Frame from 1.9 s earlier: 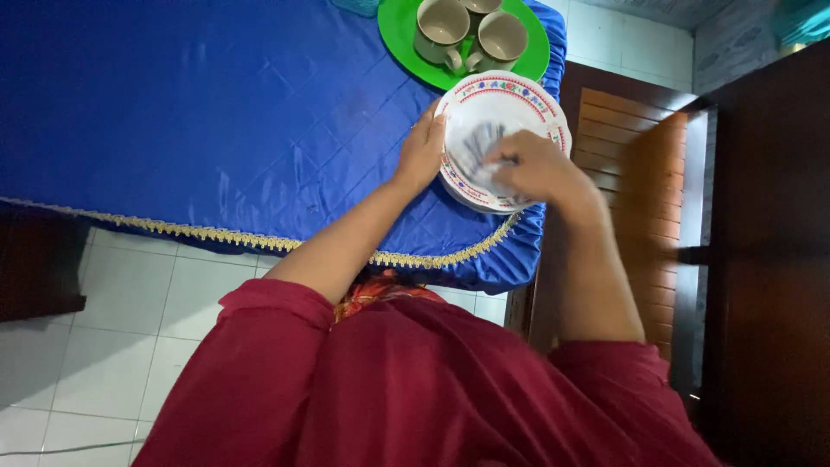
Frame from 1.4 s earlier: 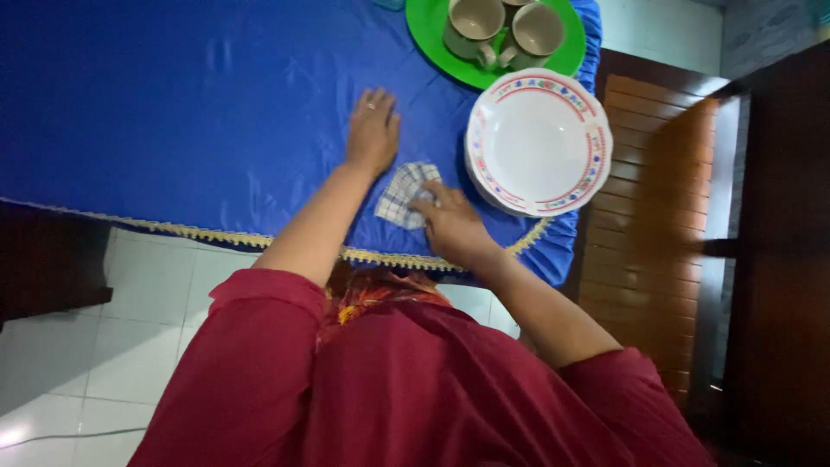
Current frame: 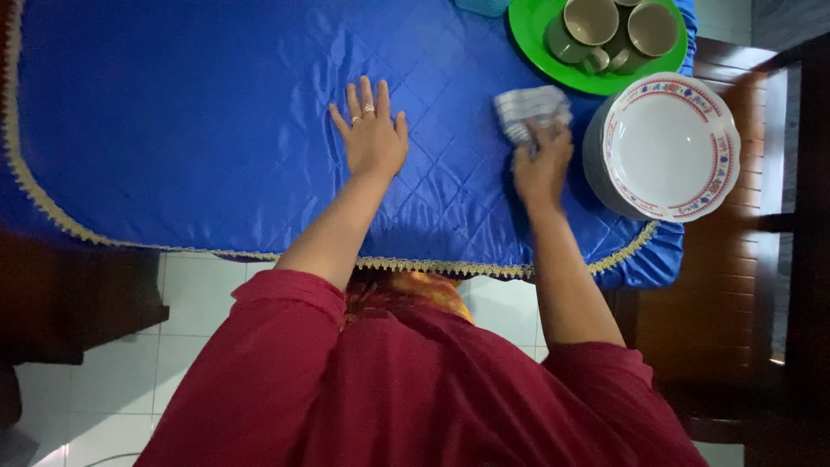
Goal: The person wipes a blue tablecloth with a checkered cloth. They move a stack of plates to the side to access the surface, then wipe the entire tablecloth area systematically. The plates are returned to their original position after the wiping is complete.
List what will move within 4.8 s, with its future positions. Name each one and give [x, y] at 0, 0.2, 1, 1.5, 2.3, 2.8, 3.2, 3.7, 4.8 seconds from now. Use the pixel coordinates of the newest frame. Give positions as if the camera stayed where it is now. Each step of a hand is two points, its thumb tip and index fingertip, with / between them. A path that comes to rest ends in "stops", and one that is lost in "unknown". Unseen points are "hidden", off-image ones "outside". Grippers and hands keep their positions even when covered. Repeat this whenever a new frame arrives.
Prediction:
checkered cloth: [533, 113] [500, 111] [494, 74] [479, 79] [437, 56] [457, 86] [517, 121] [496, 149] [470, 192]
left hand: [400, 114]/[380, 82] [400, 111]/[380, 80] [398, 109]/[381, 84] [395, 113]/[380, 86] [342, 99]/[329, 69] stops
right hand: [523, 148]/[527, 118] [494, 151]/[493, 122] [493, 111]/[490, 87] [484, 113]/[481, 89] [432, 94]/[427, 68] [450, 120]/[447, 93] [508, 145]/[513, 123] [493, 180]/[498, 156] [473, 224]/[471, 201]

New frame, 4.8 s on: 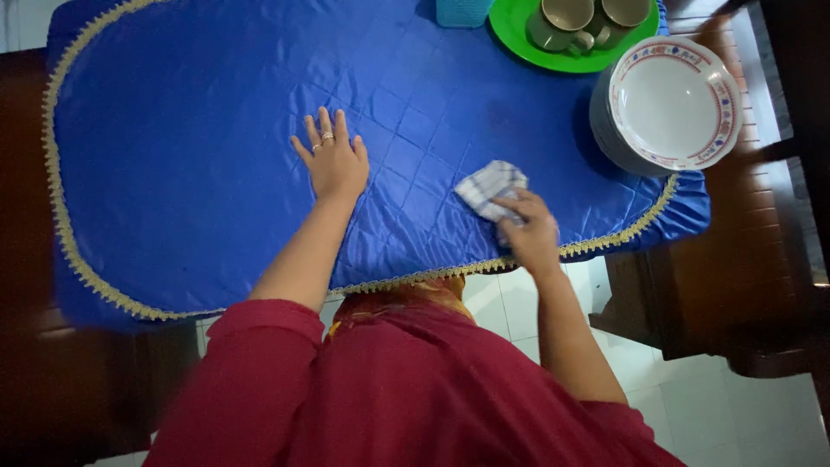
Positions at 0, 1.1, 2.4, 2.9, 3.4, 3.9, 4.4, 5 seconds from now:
checkered cloth: [493, 192] [652, 198] [527, 176] [566, 187] [551, 202] [557, 218] [611, 208] [703, 220]
left hand: [355, 137]/[338, 114] [463, 177]/[459, 148] [464, 174]/[458, 147] [461, 173]/[455, 148] [459, 176]/[453, 149] [466, 185]/[464, 157] [518, 227]/[519, 203] [570, 238]/[567, 209]
right hand: [502, 221]/[496, 200] [646, 222]/[649, 203] [528, 211]/[524, 188] [566, 221]/[563, 199] [551, 237]/[548, 216] [549, 251]/[550, 230] [584, 234]/[595, 216] [677, 235]/[689, 221]

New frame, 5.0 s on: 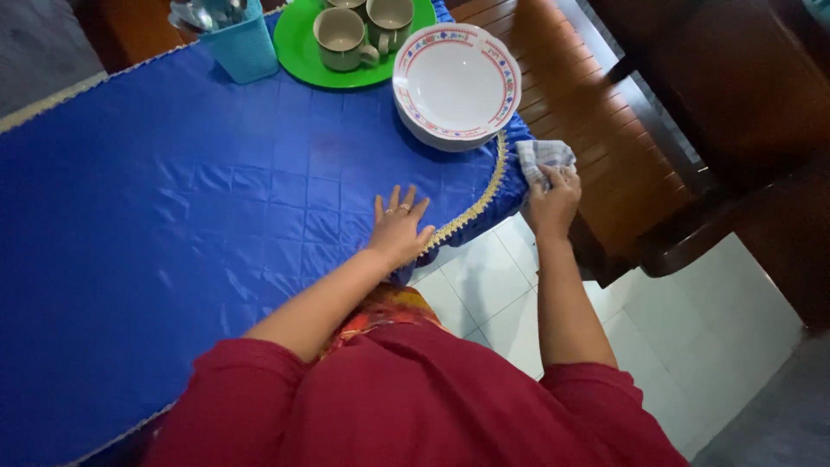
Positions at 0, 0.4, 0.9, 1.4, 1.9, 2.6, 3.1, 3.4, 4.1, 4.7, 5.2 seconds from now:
checkered cloth: [545, 162] [482, 168] [466, 182] [504, 157] [477, 178] [412, 191] [405, 192] [420, 176] [386, 162] [341, 157] [347, 141]
left hand: [435, 225]/[427, 199] [443, 213]/[434, 185] [445, 212]/[434, 184] [443, 212]/[435, 185] [421, 213]/[409, 189] [391, 209]/[382, 183] [388, 221]/[371, 195] [378, 228]/[354, 201] stops
right hand: [532, 183]/[534, 167] [491, 195]/[484, 180] [480, 210]/[472, 197] [511, 188]/[506, 173] [493, 202]/[486, 192] [436, 215]/[421, 205] [428, 216]/[414, 206] [439, 194]/[428, 183] [396, 194]/[384, 178] [354, 187]/[340, 169] [357, 176]/[345, 153]

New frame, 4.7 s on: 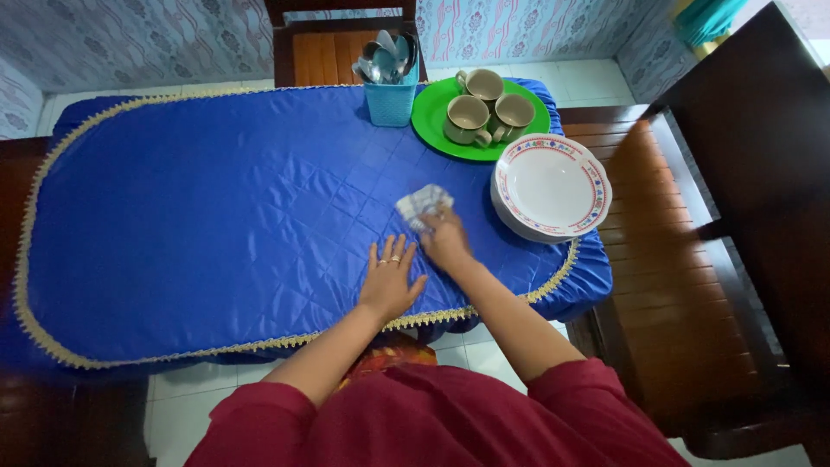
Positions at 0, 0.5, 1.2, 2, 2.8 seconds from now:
checkered cloth: [424, 208] [434, 197] [399, 191] [414, 188] [435, 193]
left hand: [426, 277]/[414, 246] [426, 279]/[415, 246] [427, 277]/[413, 249] [379, 240]/[369, 216] [376, 235]/[365, 213]
right hand: [424, 236]/[419, 217] [430, 229]/[428, 206] [401, 218]/[394, 199] [420, 206]/[414, 190] [433, 222]/[429, 200]

